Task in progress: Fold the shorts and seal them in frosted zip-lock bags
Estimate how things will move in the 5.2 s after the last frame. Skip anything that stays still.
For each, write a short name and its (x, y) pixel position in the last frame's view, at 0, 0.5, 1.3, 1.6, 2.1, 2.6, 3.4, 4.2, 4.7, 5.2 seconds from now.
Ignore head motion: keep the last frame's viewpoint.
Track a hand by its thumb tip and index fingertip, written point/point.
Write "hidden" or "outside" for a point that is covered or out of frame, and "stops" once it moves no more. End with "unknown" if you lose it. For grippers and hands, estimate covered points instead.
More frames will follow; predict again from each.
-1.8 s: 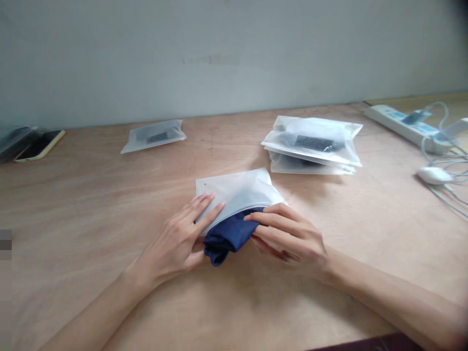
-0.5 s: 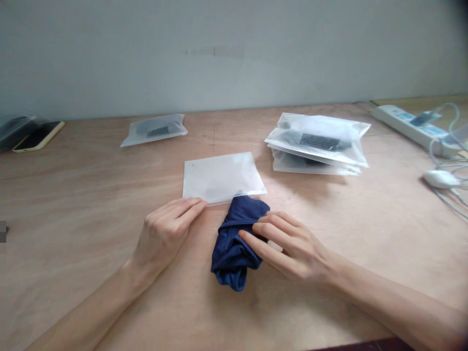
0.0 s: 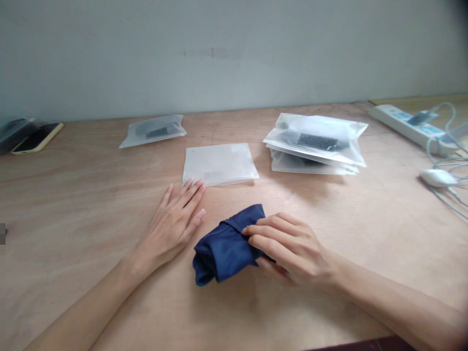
navy blue shorts: (231, 246) (234, 264) (253, 249) (255, 242) (255, 244) (238, 226) (229, 209) (230, 208) (230, 210) (245, 259)
left hand: (201, 211)/(207, 186) (205, 211)/(200, 182) (216, 255)/(227, 246) (211, 237)/(225, 231) (212, 270)/(225, 255) (202, 241)/(211, 218) (177, 192)/(178, 185) (172, 184)/(172, 185) (159, 188)/(162, 191) (128, 304)/(166, 267)
right hand: (259, 252)/(248, 245) (271, 284)/(236, 259) (261, 226)/(253, 215) (253, 243)/(247, 237) (264, 213)/(260, 193) (283, 190)/(276, 189) (283, 191)/(284, 166) (290, 175)/(291, 174) (298, 173)/(297, 169) (340, 282)/(302, 271)

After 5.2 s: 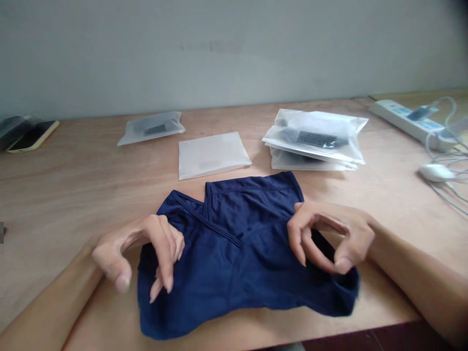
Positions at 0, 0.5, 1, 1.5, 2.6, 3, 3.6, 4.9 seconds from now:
navy blue shorts: (245, 253) (242, 243) (242, 243) (242, 243) (242, 243) (241, 242) (239, 232) (244, 216)
left hand: (129, 299)/(166, 263) (205, 239)/(215, 219) (208, 255)/(224, 208) (209, 265)/(224, 206) (210, 257)/(224, 207) (209, 264)/(195, 255) (202, 268)/(192, 272) (188, 240)/(198, 200)
right hand: (338, 274)/(301, 265) (265, 207)/(263, 202) (256, 250)/(243, 198) unknown

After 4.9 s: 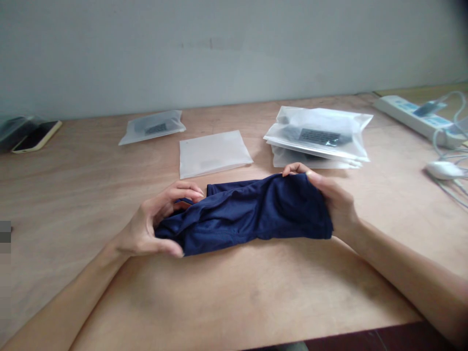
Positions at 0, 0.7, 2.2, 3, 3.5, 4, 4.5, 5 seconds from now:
navy blue shorts: (245, 214) (243, 210) (243, 208) (245, 208) (245, 208) (247, 209) (263, 226) (238, 240)
left hand: (189, 239)/(198, 199) (191, 206)/(202, 192) unknown
right hand: (295, 180)/(286, 175) (293, 180)/(283, 164) (283, 186)/(269, 176) (282, 179)/(290, 172) (282, 180)/(290, 177) (284, 179)/(284, 166) (291, 192)/(276, 169) (267, 227)/(248, 181)

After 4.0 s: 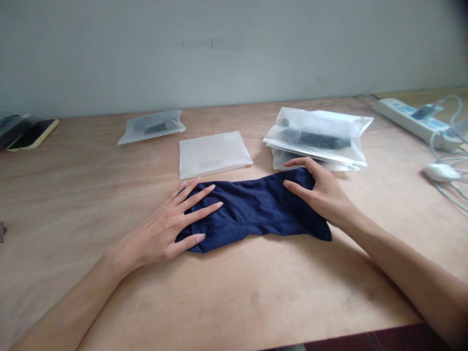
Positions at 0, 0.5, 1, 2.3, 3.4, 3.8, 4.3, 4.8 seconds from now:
navy blue shorts: (247, 210) (264, 228) (239, 242) (239, 231) (247, 221) (246, 220) (248, 217) (234, 227)
left hand: (203, 232)/(221, 205) (222, 257)/(237, 214) (213, 290)/(218, 199) (215, 243)/(233, 233) (204, 247)/(236, 231) (212, 239)/(238, 231) (219, 245)/(236, 237) (216, 236)/(237, 226)
right hand: (285, 180)/(285, 167) (292, 193)/(277, 170) (268, 228)/(249, 182) (252, 247)/(233, 216) (268, 195)/(277, 188) (265, 216)/(266, 199) (273, 205)/(266, 183) (261, 252)/(243, 238)

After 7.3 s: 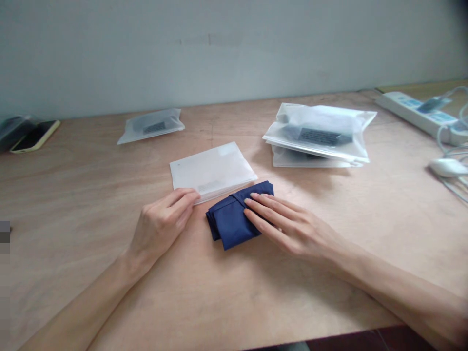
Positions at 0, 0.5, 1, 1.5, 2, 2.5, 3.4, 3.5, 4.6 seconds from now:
navy blue shorts: (238, 214) (228, 247) (226, 257) (234, 232) (240, 223) (251, 214) (240, 208) (238, 206) (221, 192)
frosted zip-lock bag: (211, 173) (226, 179) (237, 186) (230, 185) (234, 192) (243, 192) (237, 196) (236, 195) (223, 193)
left hand: (192, 202)/(199, 199) (204, 216)/(213, 207) (209, 226)/(219, 215) (210, 224)/(218, 218) (215, 235)/(221, 232) (215, 244)/(225, 243) (212, 241)/(226, 243) (210, 238)/(226, 240) (177, 210)/(178, 224)
right hand: (268, 228)/(248, 215) (262, 264)/(237, 250) (259, 266)/(234, 254) (258, 229)/(239, 212) (266, 220)/(247, 207) (272, 214)/(253, 197) (260, 222)/(249, 215) (255, 229)/(246, 218) (266, 226)/(254, 221)

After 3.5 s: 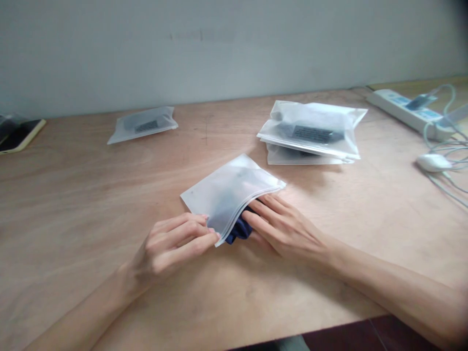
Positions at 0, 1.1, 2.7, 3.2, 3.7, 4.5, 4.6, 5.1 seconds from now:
navy blue shorts: (233, 205) (216, 191) (209, 197) (208, 197) (209, 197) (213, 194) (214, 194) (217, 186)
frosted zip-lock bag: (230, 194) (218, 192) (209, 199) (208, 200) (208, 200) (213, 197) (214, 197) (218, 186)
left hand: (205, 238)/(221, 239) (171, 210)/(172, 224) (214, 233)/(222, 232) (224, 242)/(232, 245) unknown
right hand: (251, 227)/(241, 216) (262, 224)/(249, 219) (258, 233)/(251, 238) (254, 247)/(244, 253) (251, 250)/(244, 257) (259, 230)/(251, 233) (258, 233)/(249, 236) (266, 208)/(259, 212)

